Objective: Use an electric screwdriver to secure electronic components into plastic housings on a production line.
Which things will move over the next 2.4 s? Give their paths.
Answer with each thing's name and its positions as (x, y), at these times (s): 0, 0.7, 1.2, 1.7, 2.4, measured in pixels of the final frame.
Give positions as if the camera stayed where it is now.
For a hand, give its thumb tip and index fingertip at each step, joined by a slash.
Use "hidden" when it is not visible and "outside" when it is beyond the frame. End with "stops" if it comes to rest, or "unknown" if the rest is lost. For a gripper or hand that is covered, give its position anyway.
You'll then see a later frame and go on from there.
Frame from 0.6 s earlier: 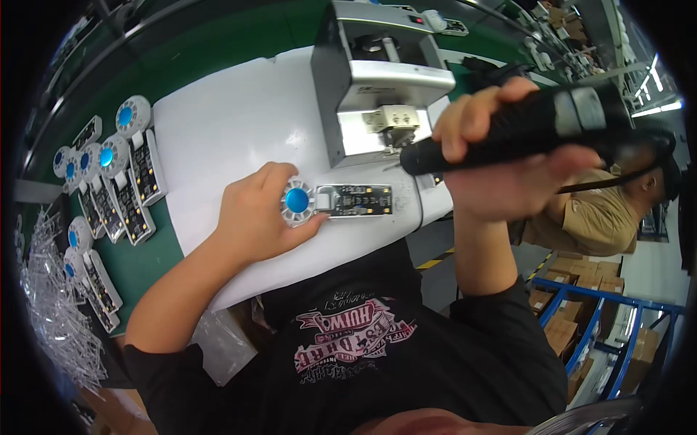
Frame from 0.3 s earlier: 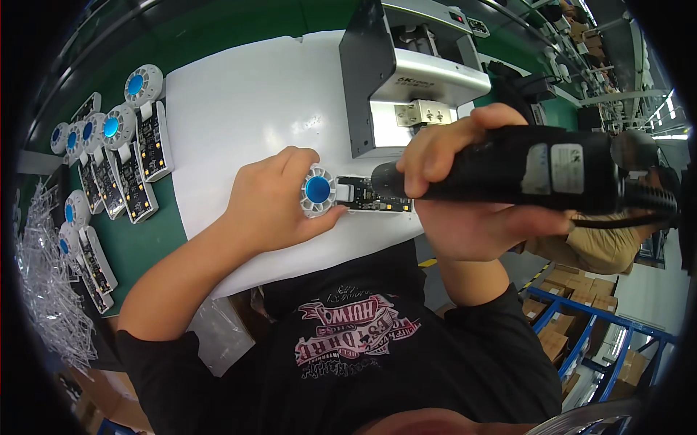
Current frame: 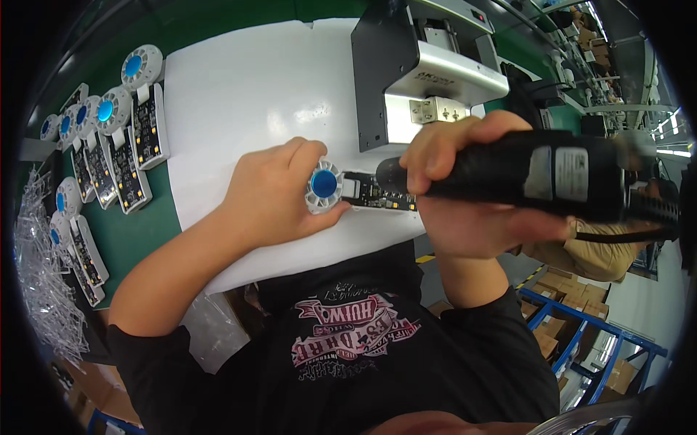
black electric screwdriver: (512, 172) (566, 198) (509, 223) (513, 222) (529, 238)
white plastic fan housing with blue cap and circuit board: (360, 189) (359, 195) (359, 197) (358, 197) (317, 189)
left hand: (338, 205)/(322, 159) (335, 208)/(319, 164) (334, 206)/(322, 163) (336, 206)/(319, 166) (287, 179)/(261, 131)
right hand: (564, 252)/(484, 101) (613, 267)/(571, 126) (564, 294)/(491, 166) (564, 294)/(493, 171) (563, 289)/(521, 193)

